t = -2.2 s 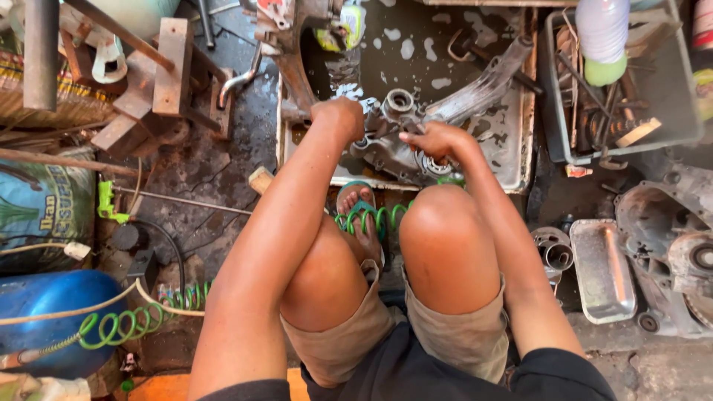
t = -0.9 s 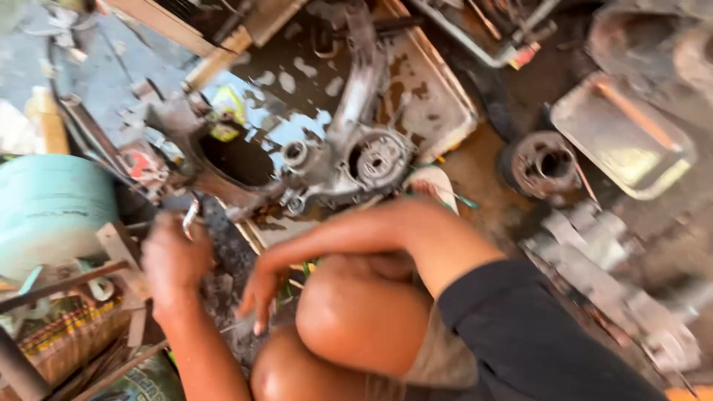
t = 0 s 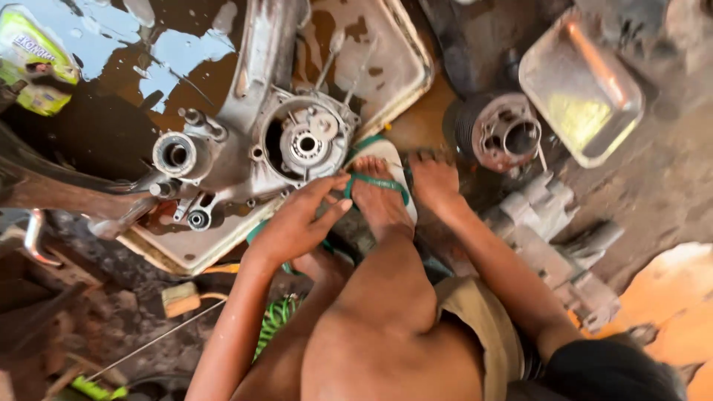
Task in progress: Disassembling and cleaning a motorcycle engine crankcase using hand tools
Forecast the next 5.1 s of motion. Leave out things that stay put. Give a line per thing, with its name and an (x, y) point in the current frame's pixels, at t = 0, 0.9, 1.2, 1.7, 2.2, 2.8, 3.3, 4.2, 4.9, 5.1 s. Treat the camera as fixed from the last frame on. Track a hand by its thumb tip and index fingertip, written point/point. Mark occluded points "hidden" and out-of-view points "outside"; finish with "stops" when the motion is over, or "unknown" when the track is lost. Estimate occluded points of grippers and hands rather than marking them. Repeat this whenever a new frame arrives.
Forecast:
grey aluminium engine crankcase half: (245, 139) (239, 123) (239, 119) (234, 129) (255, 146) (245, 148) (250, 142) (254, 141) (246, 140) (244, 143)
teal-handled scraper knife: hidden (214, 195) hidden hidden hidden hidden hidden (236, 234) (247, 235) hidden
left hand: (346, 205)/(350, 181) (206, 213)/(179, 198) (202, 208)/(178, 195) (210, 218)/(198, 211) (240, 231)/(225, 232) (243, 232)/(226, 231) (241, 227)/(227, 234) (250, 226)/(233, 232) (247, 228)/(230, 234) (245, 228)/(227, 236)
right hand: (417, 180)/(412, 157) (216, 199)/(212, 190) (248, 205)/(219, 197) (247, 210)/(232, 199) (230, 226)/(218, 223) (223, 223)/(216, 239) (268, 219)/(252, 218) (256, 213)/(244, 220) (261, 222)/(246, 217) (248, 239)/(249, 231)

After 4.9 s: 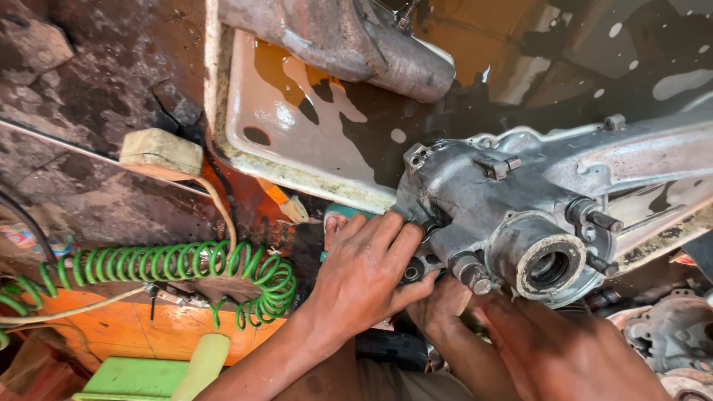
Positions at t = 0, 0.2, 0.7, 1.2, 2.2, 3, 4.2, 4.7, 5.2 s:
grey aluminium engine crankcase half: (546, 192) (542, 191) (546, 192) (553, 196) (563, 209) (549, 199) stops
teal-handled scraper knife: (429, 281) hidden hidden hidden hidden hidden (466, 284) hidden hidden
left hand: (434, 270)/(407, 248) (434, 269)/(404, 249) (435, 272)/(408, 248) (437, 270)/(405, 251) (437, 267)/(414, 240) (434, 275)/(406, 240) (434, 261)/(407, 240) (438, 263)/(412, 232) (437, 266)/(408, 242)
right hand: (495, 327)/(477, 291) (467, 332)/(469, 315) (491, 332)/(480, 323) (467, 331)/(445, 277) (487, 325)/(480, 285) (503, 348)/(473, 289) (500, 324)/(470, 284) (501, 314)/(474, 271) (493, 340)/(469, 281)

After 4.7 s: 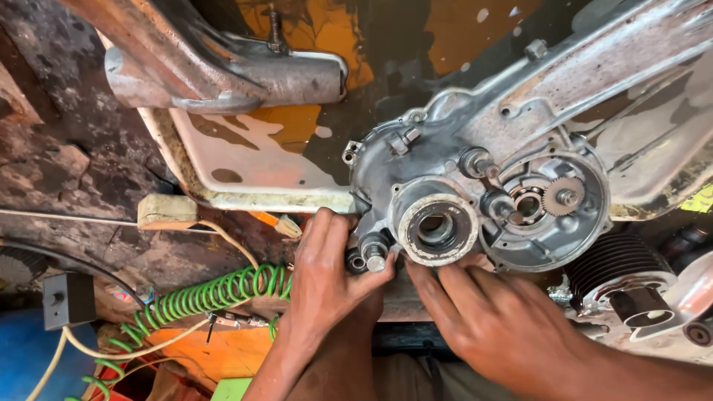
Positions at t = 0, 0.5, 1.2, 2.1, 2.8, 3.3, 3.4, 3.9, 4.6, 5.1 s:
grey aluminium engine crankcase half: (485, 162) (486, 162) (479, 163) (477, 162) (469, 160) (465, 156) (469, 156) (473, 160) (482, 161) (485, 166)
teal-handled scraper knife: hidden hidden hidden (434, 280) (434, 279) (428, 277) (410, 279) (442, 285) hidden hidden
right hand: (453, 291)/(413, 254) (455, 319)/(418, 265) (441, 321)/(411, 271) (463, 305)/(412, 267) (459, 296)/(421, 273) (430, 303)/(409, 264) (439, 302)/(397, 263) (435, 290)/(407, 264) (454, 301)/(408, 258) (431, 305)/(403, 266)

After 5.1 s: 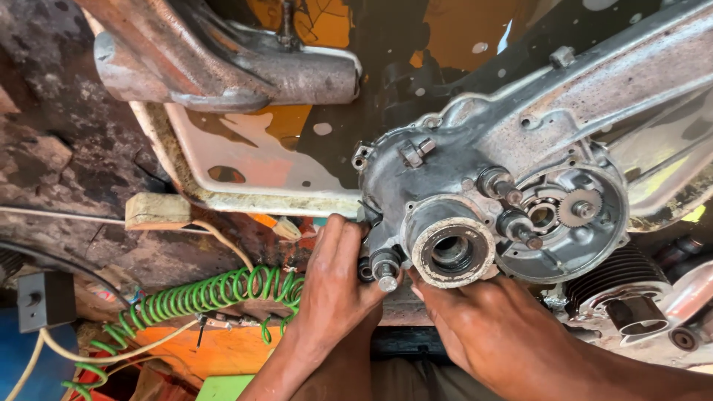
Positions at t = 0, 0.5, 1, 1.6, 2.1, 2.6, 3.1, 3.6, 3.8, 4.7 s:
grey aluminium engine crankcase half: (499, 176) (501, 177) (494, 172) (488, 169) (492, 172) (490, 170) (490, 172) (480, 172) (483, 171) (475, 172)
teal-handled scraper knife: hidden (441, 303) hidden hidden (451, 316) (443, 308) (436, 300) (429, 293) (427, 293) (420, 294)
right hand: (438, 315)/(410, 275) (422, 307)/(408, 270) (386, 328)/(441, 322) (412, 332)/(426, 287) (412, 318)/(412, 283) (423, 331)/(416, 295) (393, 313)/(405, 286) (437, 305)/(409, 285) (434, 308)/(399, 284) (428, 299)/(399, 278)

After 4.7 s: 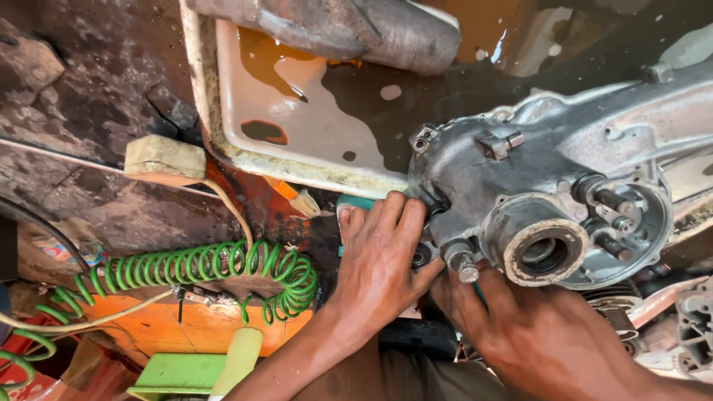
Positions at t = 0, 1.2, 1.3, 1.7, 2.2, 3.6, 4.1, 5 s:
grey aluminium engine crankcase half: (555, 178) (564, 181) (569, 186) (571, 184) (566, 187) (565, 181) (564, 180) (573, 172)
teal-handled scraper knife: (479, 293) hidden hidden hidden hidden (509, 299) (490, 291) (520, 304)
left hand: (440, 262)/(415, 230) (436, 267)/(417, 232) (432, 267)/(419, 232) (432, 266)/(419, 237) (424, 268)/(416, 241) (433, 266)/(416, 230) (439, 269)/(419, 238) (459, 268)/(434, 235)
right hand: (487, 299)/(455, 274) (485, 299)/(483, 297) (502, 297)/(491, 279) (486, 294)/(474, 292) (507, 299)/(483, 272) (509, 288)/(499, 272) (494, 305)/(488, 296) (514, 329)/(463, 271)

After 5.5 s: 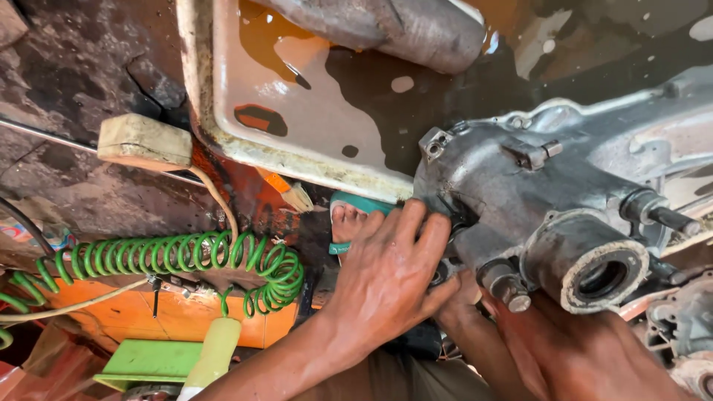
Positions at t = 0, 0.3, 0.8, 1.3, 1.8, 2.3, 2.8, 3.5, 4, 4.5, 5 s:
right hand: (493, 329)/(494, 307) (508, 316)/(514, 316) (511, 339)/(479, 291) (519, 327)/(494, 307) (487, 321)/(500, 323) (515, 323)/(481, 278) (511, 322)/(489, 290) (494, 321)/(489, 313) (533, 335)/(520, 303) (511, 353)/(487, 295) (500, 317)/(501, 274)

